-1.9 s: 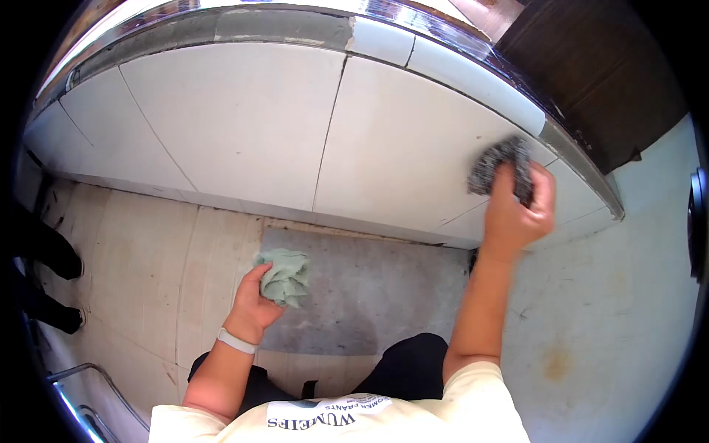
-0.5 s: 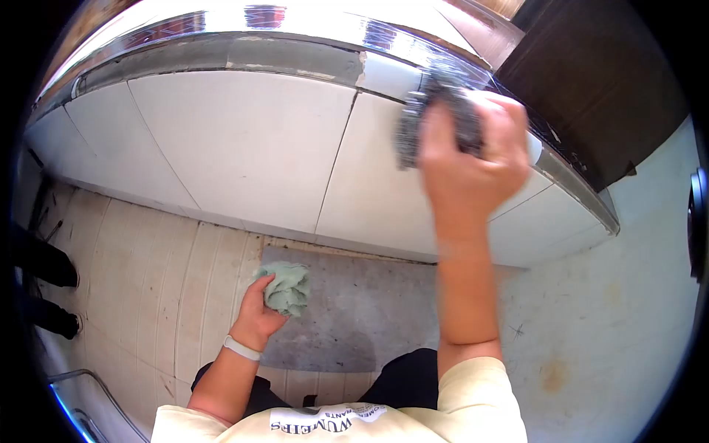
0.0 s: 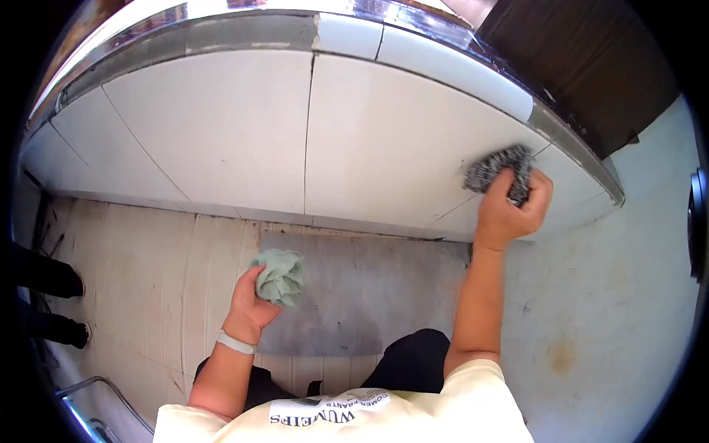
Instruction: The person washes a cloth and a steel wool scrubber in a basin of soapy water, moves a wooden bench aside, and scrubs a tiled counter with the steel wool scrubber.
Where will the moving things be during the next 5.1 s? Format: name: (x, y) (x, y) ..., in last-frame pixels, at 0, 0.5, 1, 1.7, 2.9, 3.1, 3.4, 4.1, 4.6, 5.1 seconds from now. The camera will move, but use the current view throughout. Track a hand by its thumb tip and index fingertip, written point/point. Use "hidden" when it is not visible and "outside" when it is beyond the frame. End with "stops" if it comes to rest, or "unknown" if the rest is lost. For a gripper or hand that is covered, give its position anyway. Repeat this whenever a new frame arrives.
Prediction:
steel wool scrubber: (498, 173) (417, 205) (430, 203) (466, 203) (422, 223) (432, 217) (438, 211) (410, 221) (323, 174) (511, 156)
right hand: (508, 162)/(520, 167) (431, 204)/(431, 193) (441, 203)/(441, 186) (470, 208)/(476, 194) (435, 228)/(433, 218) (441, 224)/(438, 212) (446, 215)/(447, 204) (424, 223)/(420, 211) (350, 185)/(341, 171) (519, 160)/(525, 147)

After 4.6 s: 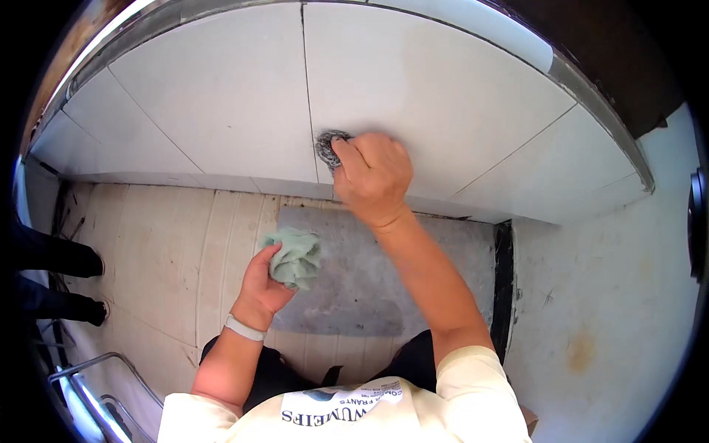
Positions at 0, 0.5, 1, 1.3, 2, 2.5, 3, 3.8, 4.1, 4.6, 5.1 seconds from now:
steel wool scrubber: (333, 148) (548, 130) (512, 137) (416, 92) (435, 210) (458, 205) (331, 220) (396, 201) (458, 211) (321, 186) (329, 194)
right hand: (366, 159)/(354, 144) (556, 136)/(564, 121) (520, 139)/(523, 126) (458, 99)/(451, 73) (450, 209)/(444, 202) (463, 202)/(461, 190) (347, 215)/(345, 206) (388, 196)/(408, 190) (444, 200)/(461, 200) (326, 182)/(329, 167) (341, 189)/(340, 175)

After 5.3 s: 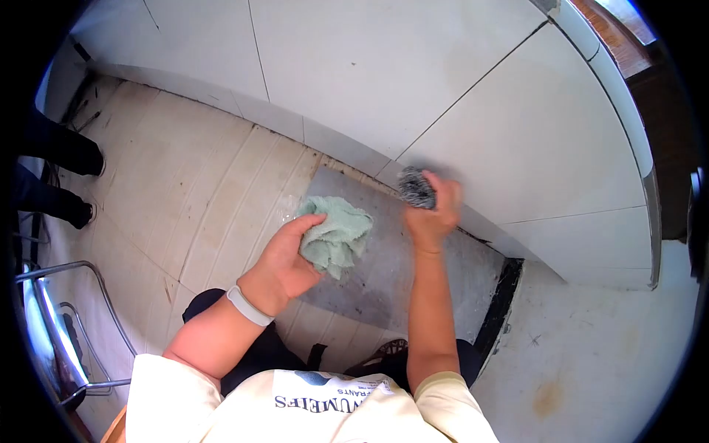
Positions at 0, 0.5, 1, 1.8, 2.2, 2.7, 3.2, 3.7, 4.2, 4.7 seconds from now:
light green cloth: (336, 234) (339, 233) (341, 234) (338, 238) (331, 236) (339, 239) (339, 239) (344, 241) stops
steel wool scrubber: (417, 187) (413, 183) (513, 129) (636, 250) (528, 245) (570, 236) (631, 266) (583, 258) (580, 254) (589, 265)
left hand: (325, 213)/(340, 211) (328, 213)/(343, 211) (332, 216)/(347, 213) (330, 216)/(347, 217) (327, 217)/(342, 218) (336, 217)/(350, 218) (333, 217)/(349, 220) (341, 220)/(354, 222) stops
right hand: (422, 182)/(434, 170) (422, 183)/(429, 165) (516, 139)/(533, 123) (630, 254)/(652, 250) (536, 252)/(549, 236) (574, 247)/(594, 234) (628, 262)/(643, 266) (585, 259)/(600, 256) (582, 255)/(599, 252) (593, 265)/(601, 266)

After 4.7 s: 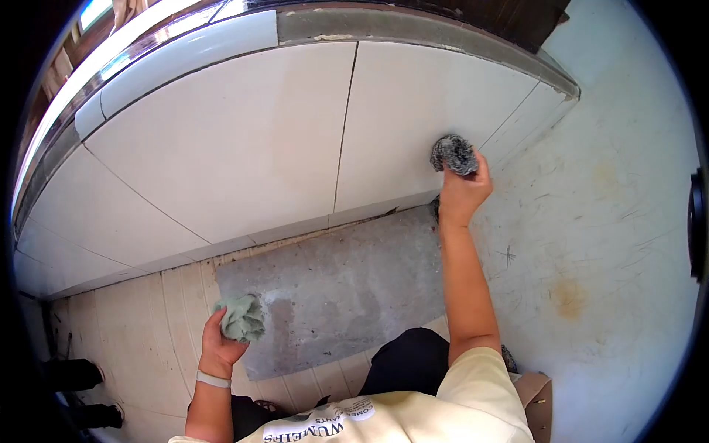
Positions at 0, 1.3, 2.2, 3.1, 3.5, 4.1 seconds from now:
steel wool scrubber: (454, 155) (402, 133) (542, 94) (414, 188) (341, 199) (358, 188)
right hand: (458, 151)/(469, 143) (412, 126)/(422, 109) (537, 81)/(545, 82) (420, 190)/(418, 173) (358, 194)/(363, 173) (368, 185)/(376, 162)

